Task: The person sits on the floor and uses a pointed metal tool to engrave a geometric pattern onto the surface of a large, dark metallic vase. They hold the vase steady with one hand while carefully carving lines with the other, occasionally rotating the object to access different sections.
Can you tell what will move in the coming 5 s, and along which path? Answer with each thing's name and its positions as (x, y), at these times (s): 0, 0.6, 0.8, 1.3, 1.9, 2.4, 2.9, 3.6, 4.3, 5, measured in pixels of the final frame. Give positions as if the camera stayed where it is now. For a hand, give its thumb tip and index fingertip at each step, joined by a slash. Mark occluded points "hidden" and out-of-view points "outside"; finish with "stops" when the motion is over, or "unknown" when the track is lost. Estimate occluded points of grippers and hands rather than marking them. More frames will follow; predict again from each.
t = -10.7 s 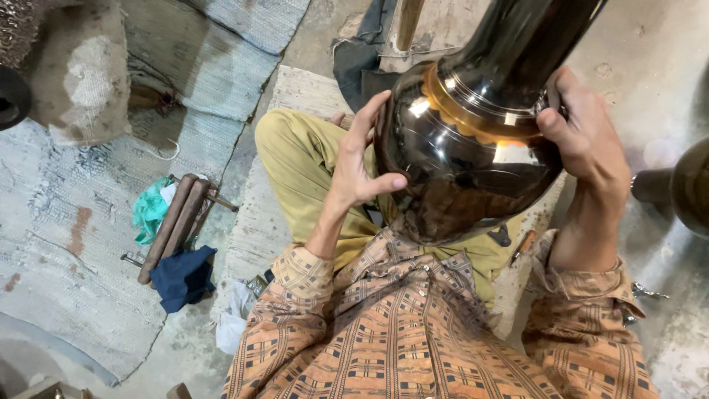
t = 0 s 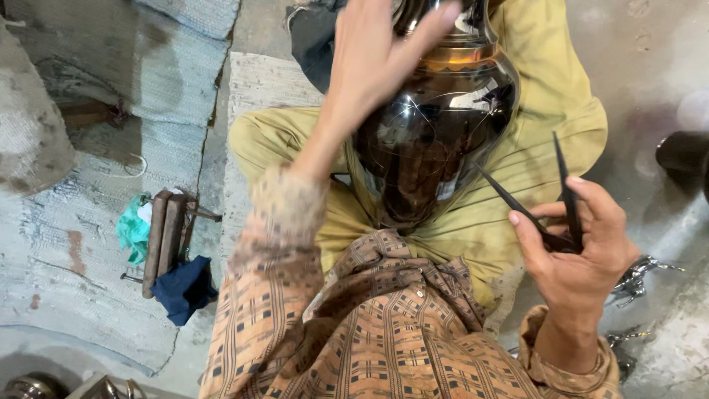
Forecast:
black pointed metal divider compass: (551, 219) (530, 203) (527, 202) (522, 203) (515, 195) (517, 199) (516, 200) (511, 192) (509, 192) (508, 172)
left hand: (448, 21)/outside (468, 160)/(414, 93) (469, 161)/(415, 94) (470, 159)/(414, 93) (462, 160)/(413, 95) (459, 163)/(414, 96) (458, 161)/(411, 94) (459, 159)/(411, 94) (459, 164)/(406, 95) (331, 142)/(355, 119)
right hand: (521, 211)/(580, 182) (509, 201)/(541, 158) (508, 203)/(536, 158) (508, 206)/(531, 162) (507, 206)/(517, 154) (507, 203)/(521, 151) (504, 204)/(521, 155) (505, 202)/(513, 151) (502, 205)/(509, 150) (505, 158)/(504, 161)

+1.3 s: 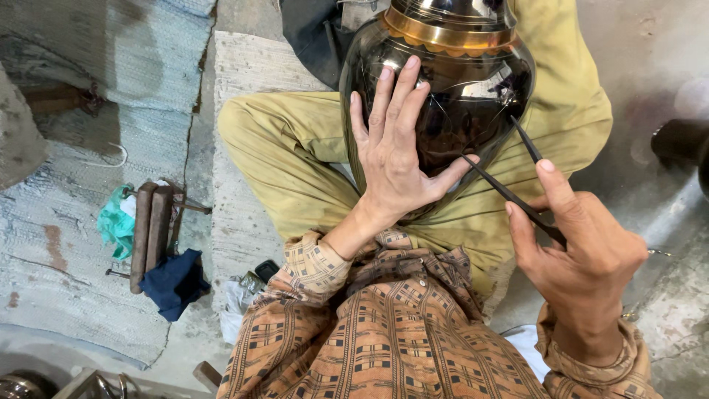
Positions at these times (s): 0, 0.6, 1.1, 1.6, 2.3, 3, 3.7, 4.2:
large dark metallic vase with gold band: (441, 95) (438, 96) (438, 95) (439, 93) (440, 92) (438, 96) (428, 95) (463, 84)
black pointed metal divider compass: (532, 201) (526, 192) (528, 197) (527, 198) (523, 190) (519, 189) (508, 163) (572, 166)
left hand: (475, 152)/(419, 83) (467, 154)/(419, 86) (463, 156)/(419, 86) (462, 154)/(416, 85) (463, 152)/(417, 84) (464, 158)/(411, 85) (323, 132)/(347, 106) (320, 110)/(342, 60)
right hand: (515, 202)/(544, 158) (515, 203)/(531, 151) (515, 200)/(536, 147) (512, 201)/(536, 152) (514, 199)/(527, 147) (511, 202)/(523, 146) (505, 149)/(503, 151) (556, 164)/(551, 151)

